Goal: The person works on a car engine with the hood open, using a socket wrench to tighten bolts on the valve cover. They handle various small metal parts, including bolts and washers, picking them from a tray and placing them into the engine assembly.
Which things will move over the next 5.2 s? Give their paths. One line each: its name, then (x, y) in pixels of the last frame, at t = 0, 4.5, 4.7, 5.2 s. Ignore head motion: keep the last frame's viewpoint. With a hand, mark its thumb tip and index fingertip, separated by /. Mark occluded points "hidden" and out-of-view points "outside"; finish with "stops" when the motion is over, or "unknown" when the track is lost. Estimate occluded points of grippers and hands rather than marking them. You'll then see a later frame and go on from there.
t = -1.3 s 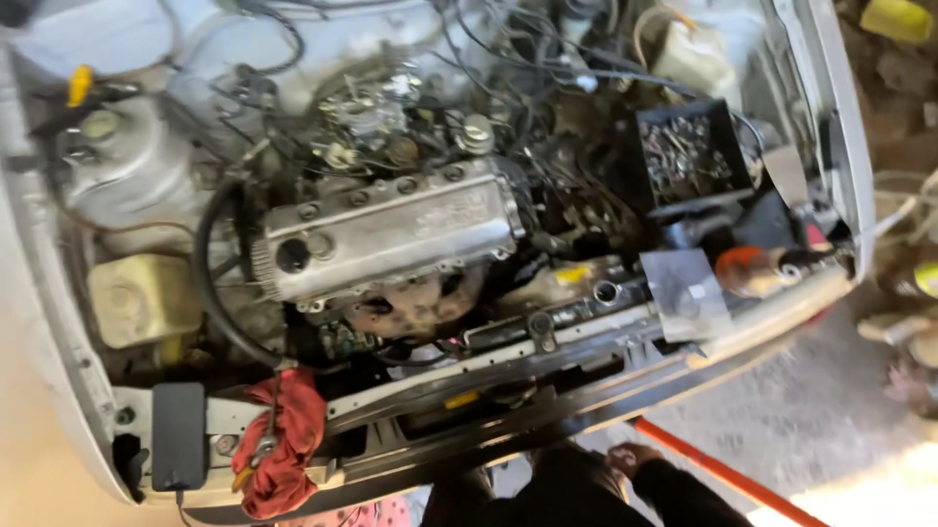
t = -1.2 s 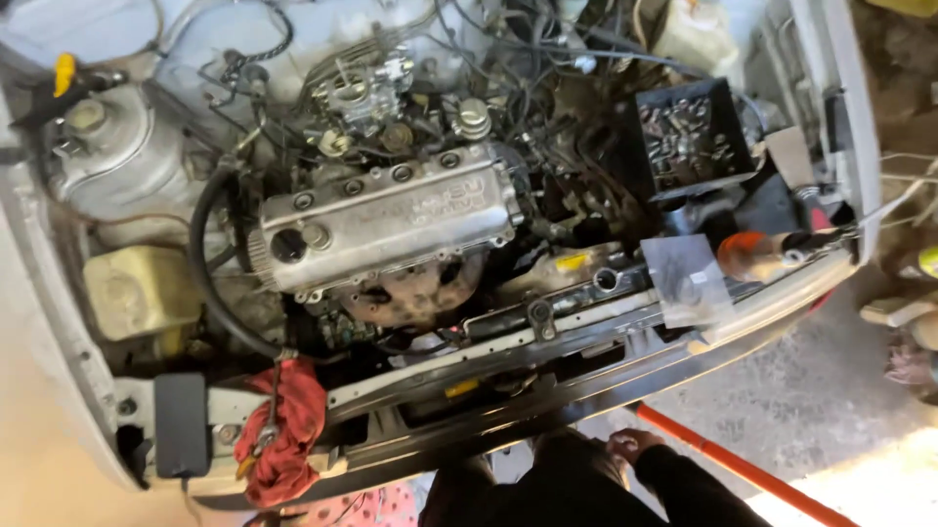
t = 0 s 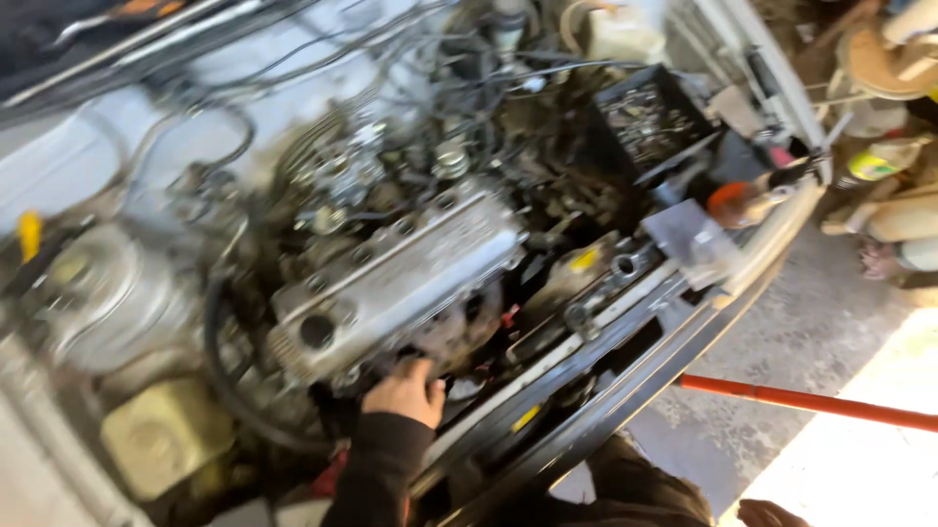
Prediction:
small metal bracket with bolt: hidden (699, 99) (723, 93) (676, 225)
left hand: (435, 384)/(418, 369) (691, 97)/(695, 90) (710, 90)/(720, 83) (670, 235)/(670, 214)

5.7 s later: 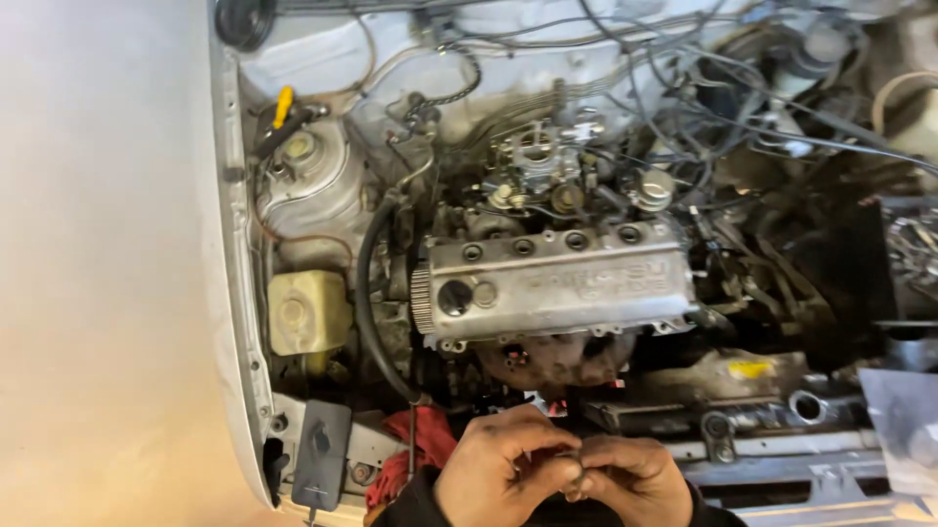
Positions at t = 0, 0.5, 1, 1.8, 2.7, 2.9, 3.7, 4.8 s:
ratchet wrench with orange handle: hidden hidden hidden (385, 490) (365, 504) (329, 506) (441, 212) (483, 196)
steel socket extension bar: (412, 439) (412, 439) (412, 439) (412, 439) (382, 462) (360, 456) hidden hidden
small metal bracket with bolt: (569, 460) hidden hidden (593, 489) outside (621, 505) (574, 244) (482, 200)
left hand: (571, 463)/(571, 447) (479, 266)/(476, 257) (492, 220)/(486, 217) (548, 486)/(543, 469) (382, 511)/(367, 481) (346, 517)/(340, 492) (445, 229)/(447, 218) (484, 226)/(480, 193)
right hand: (583, 477)/(574, 465) (528, 302)/(531, 282) (525, 253)/(532, 227) (599, 501)/(596, 478) outside/(653, 518) (641, 521)/(635, 496) (582, 253)/(593, 246) (478, 207)/(477, 207)

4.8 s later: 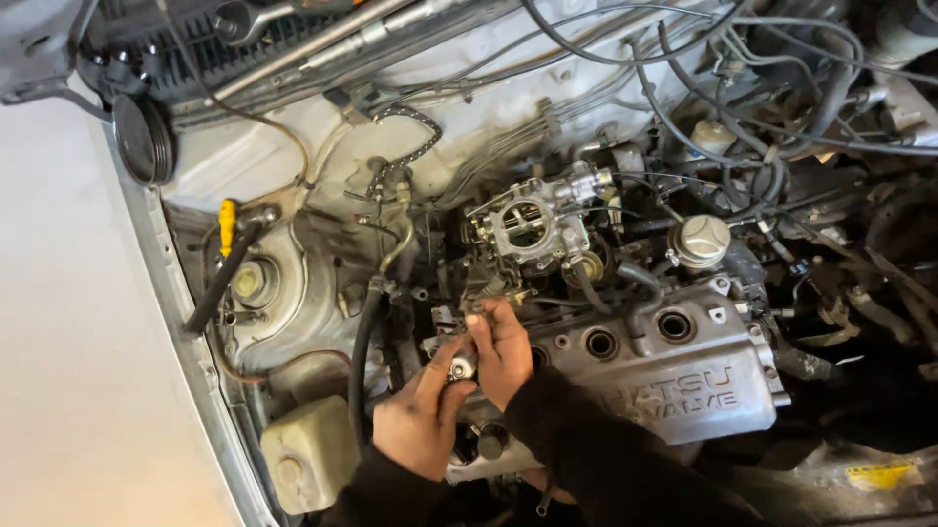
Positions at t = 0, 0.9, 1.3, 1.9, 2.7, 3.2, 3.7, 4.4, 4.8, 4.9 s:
ratchet wrench with orange handle: (459, 372) (465, 386) (462, 386) (458, 385) (448, 420) (415, 323) (444, 407) (451, 412) (453, 392) (455, 390)
small metal bracket with bolt: (476, 306) (467, 306) (464, 306) (464, 302) (449, 314) (456, 312) (458, 310) (474, 308) stops
left hand: (475, 385)/(461, 341) (482, 405)/(468, 367) (471, 393)/(471, 357) (490, 399)/(465, 366) (452, 382)/(450, 373) (447, 379)/(455, 347) (480, 387)/(454, 373) (449, 378)/(464, 362) (468, 390)/(461, 367) (469, 386)/(461, 366)

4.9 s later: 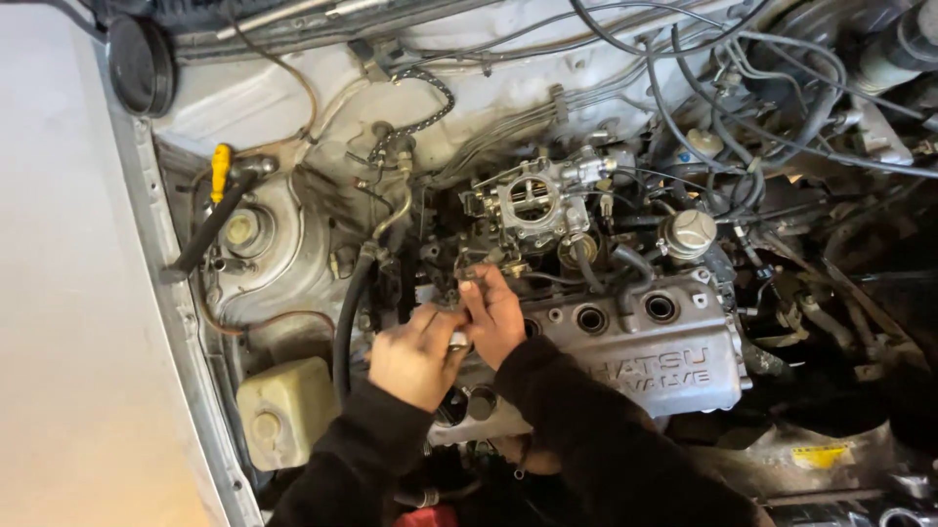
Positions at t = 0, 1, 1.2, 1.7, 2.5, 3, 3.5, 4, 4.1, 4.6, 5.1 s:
ratchet wrench with orange handle: (456, 343) (439, 346) (443, 351) (435, 350) (436, 350) (435, 347) (436, 343) (439, 341) (441, 346) (463, 303) (478, 289)
small metal bracket with bolt: (471, 272) (483, 262) (482, 259) (489, 261) (499, 264) (500, 263) (504, 264) (505, 263) (505, 259) (508, 247) (495, 243)
left hand: (465, 345)/(460, 324) (469, 338)/(467, 325) (466, 336)/(466, 312) (470, 333)/(460, 314) (476, 332)/(464, 320) (476, 329)/(464, 318) (477, 328)/(463, 320) (472, 326)/(465, 318) (472, 327)/(465, 315) (475, 305)/(471, 299) (488, 300)/(492, 288)
right hand: (465, 284)/(463, 280) (479, 274)/(476, 274) (480, 274)/(478, 272) (484, 273)/(480, 271) (497, 273)/(488, 275) (496, 272)/(486, 275) (504, 274)/(494, 276) (502, 271)/(492, 274) (504, 272)/(494, 274) (506, 257)/(499, 269) (498, 254)/(491, 266)

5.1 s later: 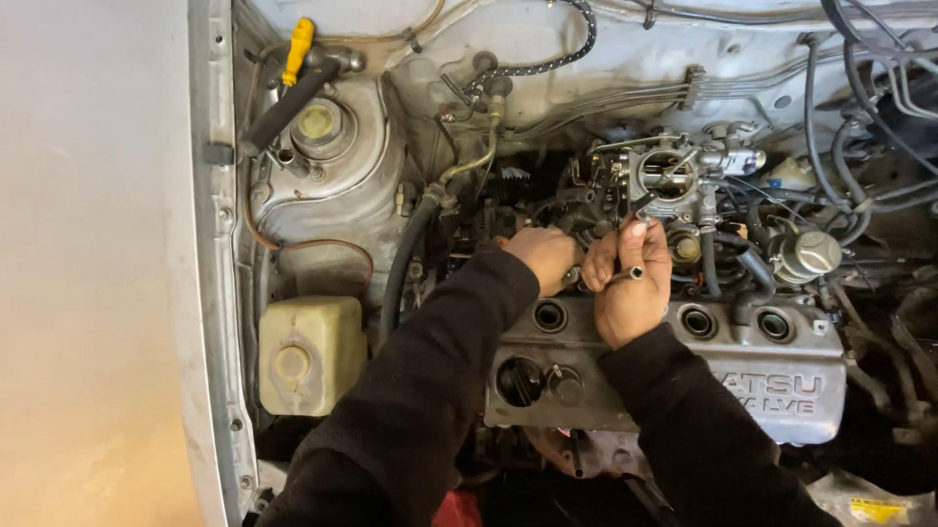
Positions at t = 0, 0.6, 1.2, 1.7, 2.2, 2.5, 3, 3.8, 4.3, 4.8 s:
ratchet wrench with orange handle: (550, 263) (555, 334) (532, 481) (505, 509) (667, 457) (667, 438) (672, 477) outside (540, 260) (550, 257)
steel socket extension bar: (626, 275) (808, 345) outside outside outside outside outside outside (554, 246) (566, 253)
small metal bracket with bolt: (639, 209) (813, 245) outside outside outside outside outside (661, 345) (572, 273) hidden
left hand: (560, 278)/(565, 267) (578, 350)/(587, 324) (554, 470)/(549, 457) (531, 495)/(522, 484) (683, 452)/(679, 438) (672, 440)/(667, 428) (703, 478)/(666, 454) outside/(605, 525) (570, 264)/(551, 247) (566, 276)/(556, 261)
right hand: (641, 222)/(623, 235) (834, 271)/(780, 280) outside outside outside outside outside (660, 359)/(659, 344) (571, 287)/(577, 272) (589, 280)/(581, 271)

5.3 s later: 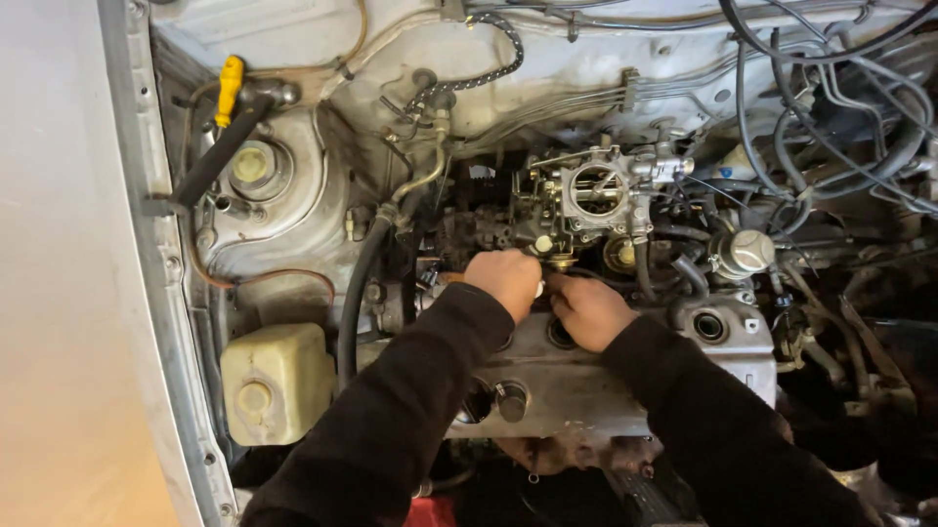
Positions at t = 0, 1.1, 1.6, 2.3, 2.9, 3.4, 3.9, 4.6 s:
ratchet wrench with orange handle: (498, 283) (513, 303) (513, 318) (538, 348) (538, 343) (468, 343) (471, 349) (481, 343)
steel socket extension bar: hidden (536, 281) (526, 302) (546, 310) (565, 317) (553, 312) (560, 306) hidden
left hand: (522, 293)/(518, 286) (519, 311)/(525, 284) (544, 309)/(535, 295) (537, 354)/(571, 312) (565, 331)/(549, 323) (550, 329)/(531, 319) (558, 325)/(532, 315) (554, 354)/(576, 324)
right hand: (557, 297)/(548, 284) (531, 295)/(535, 288) (534, 292)/(534, 285) stops

